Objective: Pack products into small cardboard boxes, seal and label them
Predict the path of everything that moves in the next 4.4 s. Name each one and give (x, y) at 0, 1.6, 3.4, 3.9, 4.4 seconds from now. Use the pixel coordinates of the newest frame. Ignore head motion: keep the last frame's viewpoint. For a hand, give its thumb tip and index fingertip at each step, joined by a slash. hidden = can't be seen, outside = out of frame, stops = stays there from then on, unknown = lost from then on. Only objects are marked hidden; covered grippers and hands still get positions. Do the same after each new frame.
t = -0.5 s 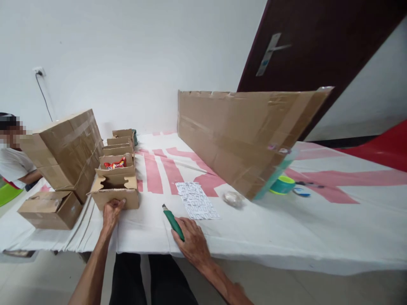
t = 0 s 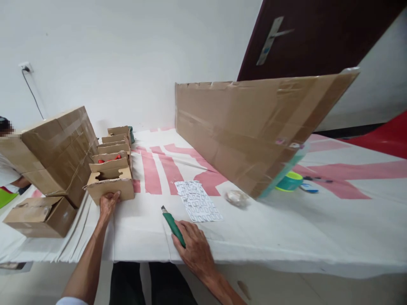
green utility knife: (173, 226) (174, 226) (172, 218) (172, 219) (173, 224)
left hand: (119, 191)/(119, 200) (121, 185)/(118, 191) unknown

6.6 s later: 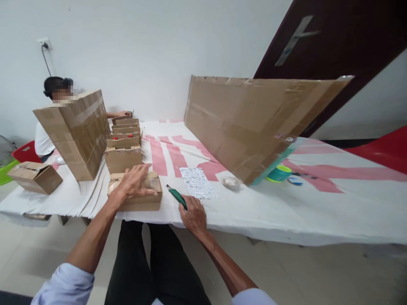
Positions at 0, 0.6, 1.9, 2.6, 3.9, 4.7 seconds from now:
small taped cardboard box: (135, 191) (136, 192) (148, 196) (142, 198) stops
green utility knife: (177, 197) (175, 198) (173, 207) (173, 204) (103, 191) (112, 186)
left hand: (152, 192)/(150, 165) (122, 206)/(116, 180) (139, 220)/(122, 196) (128, 214)/(116, 192) (125, 211)/(120, 187) (124, 209)/(120, 186)
right hand: (182, 203)/(180, 197) (183, 204)/(180, 197) (183, 207)/(181, 199) (183, 205)/(180, 198) (139, 180)/(136, 181) (139, 177)/(141, 178)

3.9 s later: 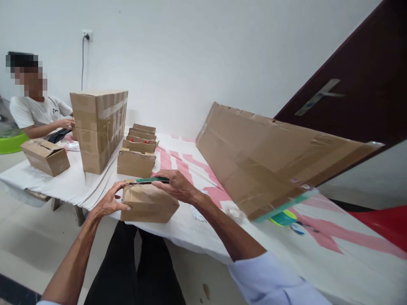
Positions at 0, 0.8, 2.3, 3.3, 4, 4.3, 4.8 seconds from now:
small taped cardboard box: (149, 202) (149, 202) (142, 202) stops
green utility knife: (151, 180) (151, 180) (186, 219) stops
left hand: (131, 209)/(130, 185) (129, 207)/(129, 184) (121, 188)/(120, 174) (125, 207)/(121, 175) (125, 212)/(123, 177) stops
right hand: (154, 182)/(150, 183) (153, 180)/(155, 181) (172, 205)/(172, 199) (168, 211)/(165, 204) (158, 201)/(152, 201) (161, 200)/(157, 196) (174, 196)/(165, 189)

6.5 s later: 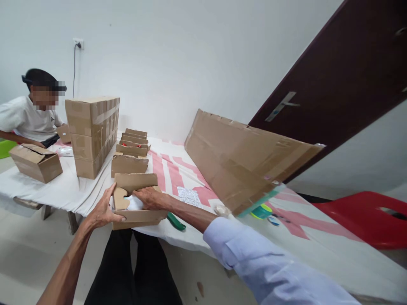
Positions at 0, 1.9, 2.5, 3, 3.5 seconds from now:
small taped cardboard box: (137, 206) (157, 209) stops
pink and white wipes pack: (135, 203) (149, 176) (148, 174) (165, 162) (169, 156)
left hand: (124, 218)/(116, 181) (134, 182)/(126, 163) (132, 181)/(127, 164) (139, 174)/(124, 142) (141, 169)/(126, 140)
right hand: (141, 210)/(133, 199) (158, 177)/(147, 174) (159, 175)/(146, 173) (173, 166)/(163, 160) (176, 163)/(166, 151)

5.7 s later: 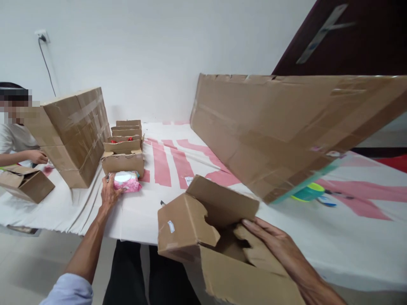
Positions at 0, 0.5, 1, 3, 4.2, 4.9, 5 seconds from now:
small taped cardboard box: hidden hidden (234, 247) (119, 153) (114, 163) stops
green utility knife: (163, 203) (163, 203) (163, 203) (177, 214) (177, 219) stops
pink and white wipes pack: (126, 181) (125, 170) (126, 161) hidden hidden hidden hidden
left hand: (125, 187)/(115, 173) (125, 173)/(117, 163) (125, 166)/(117, 155) (125, 169)/(122, 169) (97, 235)/(99, 231) (33, 189)/(29, 185) (29, 190)/(28, 186)

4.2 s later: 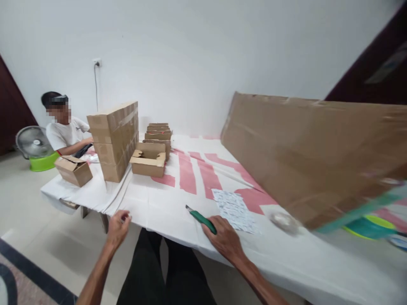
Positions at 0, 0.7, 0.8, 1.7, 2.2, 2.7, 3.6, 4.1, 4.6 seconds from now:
small cardboard box with gaping flaps: (74, 170) (74, 172) (74, 172) (76, 173) (117, 186) (121, 191) (163, 209) (177, 212) (172, 214)
green utility knife: (202, 219) (202, 222) (202, 222) (201, 220) (200, 219) (199, 218) (206, 220) (209, 228) (209, 228)
left hand: (128, 216)/(129, 214) (80, 172)/(78, 169) (78, 172)/(77, 169) (77, 176)/(77, 177) (128, 198)/(129, 195) (106, 174)/(103, 174) (141, 224)/(137, 195) (155, 235)/(146, 197) (153, 230)/(143, 204)
right hand: (202, 222)/(204, 224) (203, 225)/(205, 224) (203, 226)/(205, 224) (203, 224)/(205, 223) (202, 223)/(204, 224) (201, 221)/(203, 223) (201, 218)/(201, 216) (212, 209)/(202, 211) (208, 212)/(198, 213)

